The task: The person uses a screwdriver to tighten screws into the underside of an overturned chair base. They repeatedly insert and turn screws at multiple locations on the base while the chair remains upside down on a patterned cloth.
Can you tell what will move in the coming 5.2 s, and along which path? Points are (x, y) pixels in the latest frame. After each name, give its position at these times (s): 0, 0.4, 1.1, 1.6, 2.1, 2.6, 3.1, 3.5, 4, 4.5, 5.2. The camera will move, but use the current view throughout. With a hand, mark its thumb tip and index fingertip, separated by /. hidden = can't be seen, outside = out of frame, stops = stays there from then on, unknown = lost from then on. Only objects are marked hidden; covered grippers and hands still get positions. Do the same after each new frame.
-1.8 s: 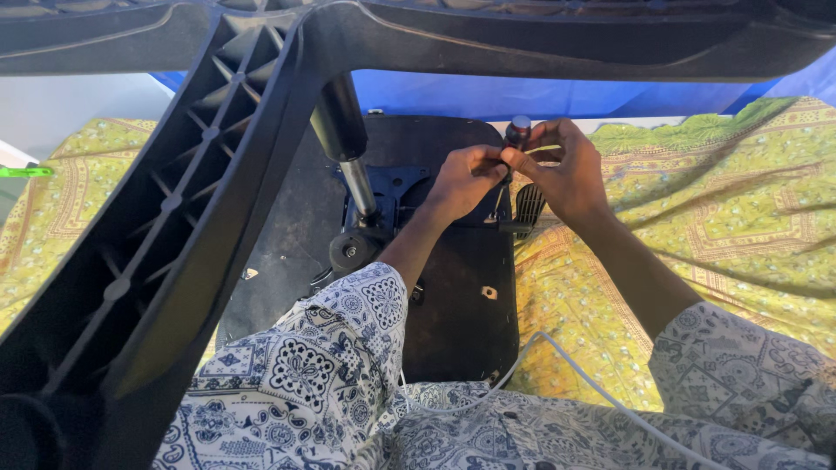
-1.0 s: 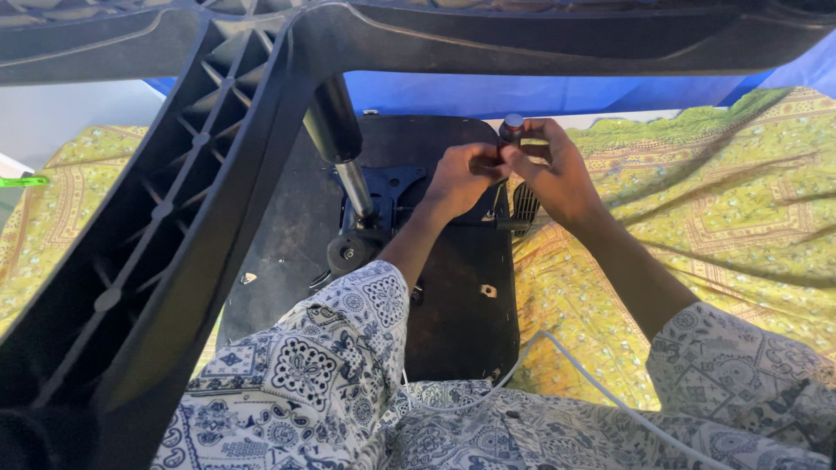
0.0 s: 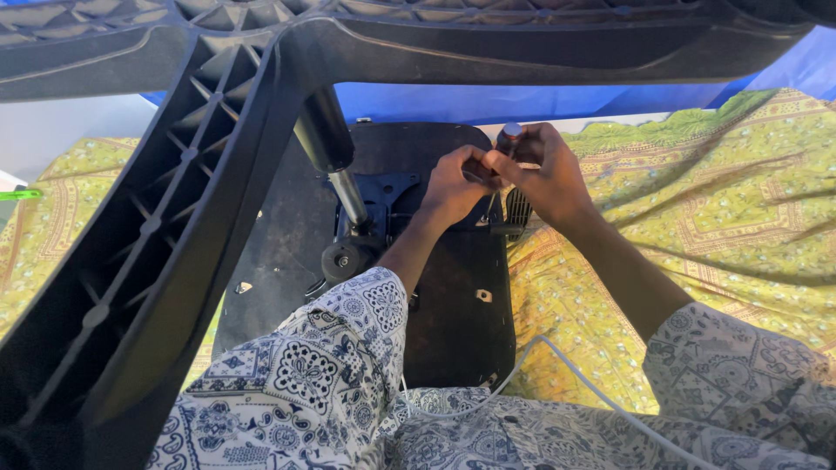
left hand: (506, 182)/(491, 170) (493, 175)/(496, 167) (491, 176)/(497, 162) (500, 174)/(500, 162) (504, 186)/(495, 171) (500, 180)/(495, 166) (496, 169)/(506, 163) (508, 181)/(500, 165) stops

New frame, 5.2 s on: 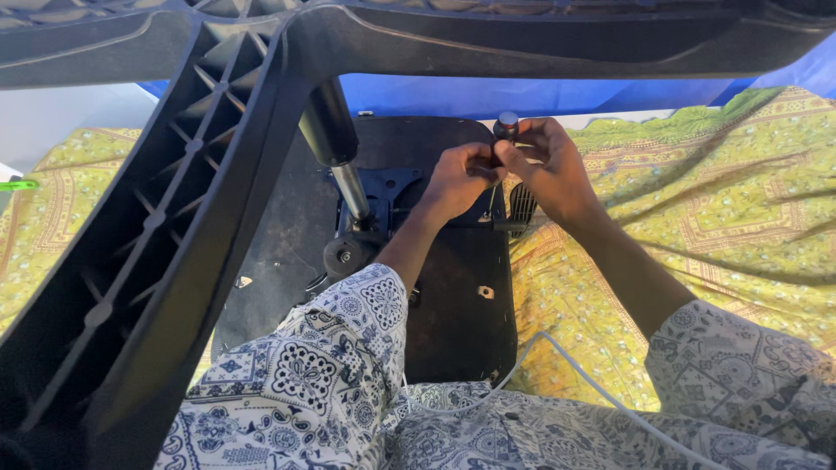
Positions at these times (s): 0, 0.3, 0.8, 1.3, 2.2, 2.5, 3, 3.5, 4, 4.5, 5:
red and black screwdriver: (500, 151) (504, 155) (505, 152) (507, 155) (506, 155) (505, 155) (502, 155) (505, 158) (504, 152) (506, 156) (528, 165)
left hand: (503, 171)/(501, 160) (512, 179)/(496, 165) (504, 169)/(502, 158) (506, 171)/(509, 161) (498, 171)/(506, 162) (506, 180)/(499, 164) (500, 170)/(505, 159) (507, 179)/(498, 166) (505, 168)/(499, 158) (510, 183)/(494, 167) (481, 214)/(484, 202)
right hand: (501, 146)/(511, 131) (498, 155)/(512, 138) (508, 149)/(516, 130) (509, 155)/(515, 134) (519, 151)/(517, 129) (503, 154)/(519, 136) (514, 149)/(510, 132) (505, 158)/(513, 139) (508, 144)/(511, 131) (509, 148)/(510, 136) (548, 140)/(549, 138)

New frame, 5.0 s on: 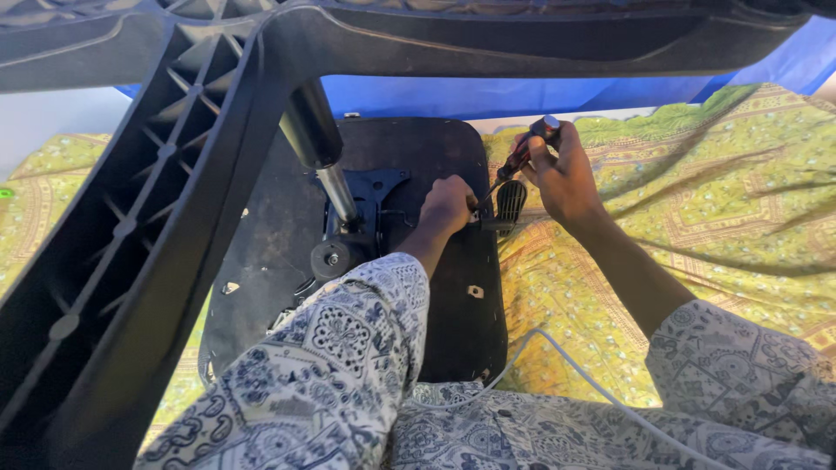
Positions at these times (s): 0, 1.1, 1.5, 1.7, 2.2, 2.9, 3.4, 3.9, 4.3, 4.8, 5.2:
red and black screwdriver: (515, 162) (540, 200) (495, 266) (487, 273) stops
black chair base with gas lift and mounting plate: (312, 132) (312, 132) (312, 132) (312, 132) (312, 132) (312, 132) (311, 130) (303, 120) (276, 86) (257, 69) (258, 71)
left hand: (469, 212)/(472, 200) (412, 256)/(418, 265) (332, 336)/(339, 343) (282, 327)/(286, 327) (286, 353)/(280, 296) (310, 353)/(310, 320) (349, 298)/(304, 261) (361, 257)/(312, 246) (342, 230)/(293, 222) (330, 215)/(282, 208) (326, 213)/(278, 206)
right hand: (534, 137)/(534, 135) (581, 129)/(559, 153) (488, 219)/(491, 230) (469, 274)/(485, 249) (470, 281)/(486, 251) stops

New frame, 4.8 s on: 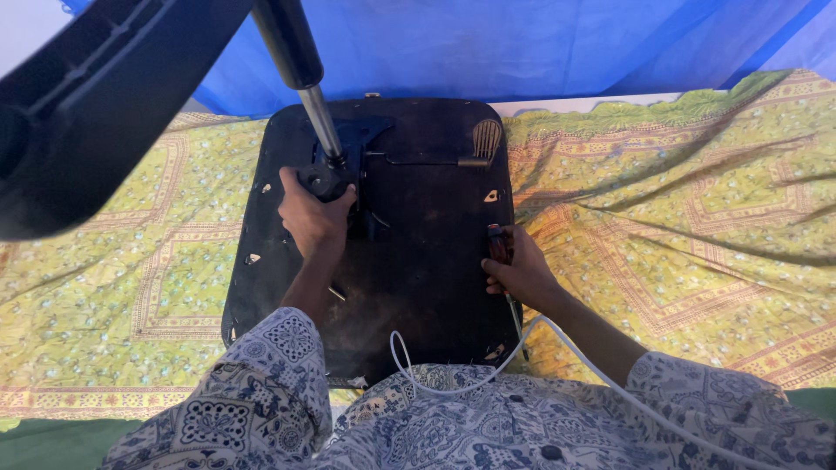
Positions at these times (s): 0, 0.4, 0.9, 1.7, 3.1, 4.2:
black chair base with gas lift and mounting plate: (287, 39) (288, 42) (264, 25) (259, 14) (260, 21) (260, 21)
left hand: (352, 188)/(307, 180) (348, 187)/(302, 177) (329, 163)/(282, 151) (328, 167)/(284, 154) (313, 278)/(305, 275) (453, 193)/(446, 198)

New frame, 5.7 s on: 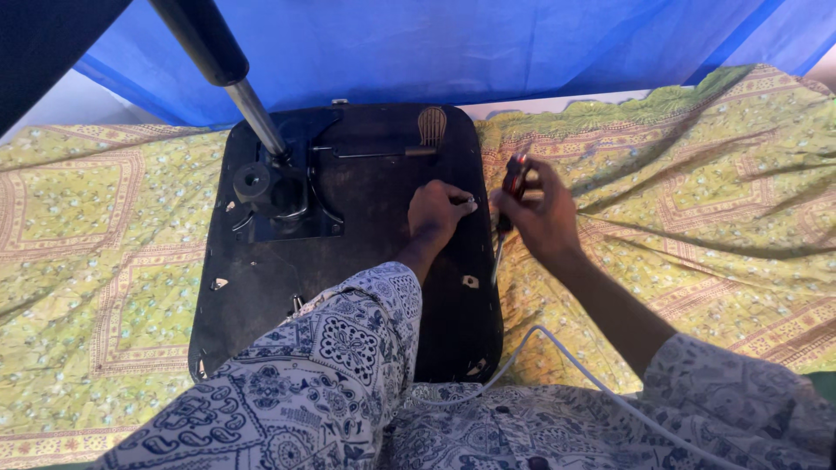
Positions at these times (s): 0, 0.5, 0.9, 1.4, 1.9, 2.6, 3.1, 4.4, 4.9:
red and black screwdriver: (509, 202) (500, 174) (514, 163) (516, 167) (510, 164) (495, 153) (472, 150) (480, 156) (481, 143)
left hand: (474, 207)/(468, 197) (472, 202)/(468, 193) (469, 201)/(467, 194) (471, 208)/(468, 197) (471, 208)/(466, 197) (467, 210)/(460, 181) (472, 177)/(462, 165) (484, 177)/(476, 159) (481, 167)/(480, 147)
right hand: (495, 195)/(524, 162) (485, 175)/(512, 139) (506, 163)/(543, 126) (505, 169)/(538, 133) (501, 166)/(532, 132) (484, 158)/(508, 124) (456, 163)/(475, 129) (464, 153)/(497, 125) (482, 139)/(481, 104)

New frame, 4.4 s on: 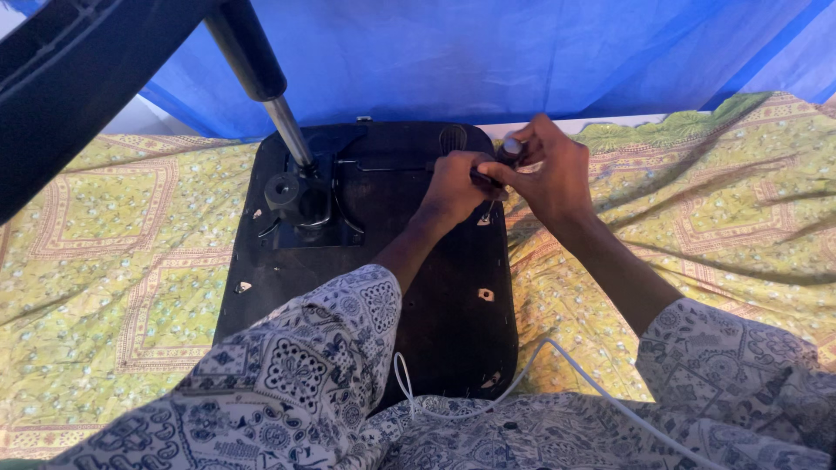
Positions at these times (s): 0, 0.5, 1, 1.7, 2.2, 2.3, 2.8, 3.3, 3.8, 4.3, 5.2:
right hand: (485, 169)/(517, 144) (503, 156)/(503, 123) (493, 166)/(525, 136) (489, 174)/(501, 145) (487, 170)/(504, 151) (495, 168)/(492, 128) (494, 169)/(518, 139) (509, 165)/(496, 133) (489, 173)/(519, 147) (512, 158)/(516, 120) (505, 164)/(499, 130)

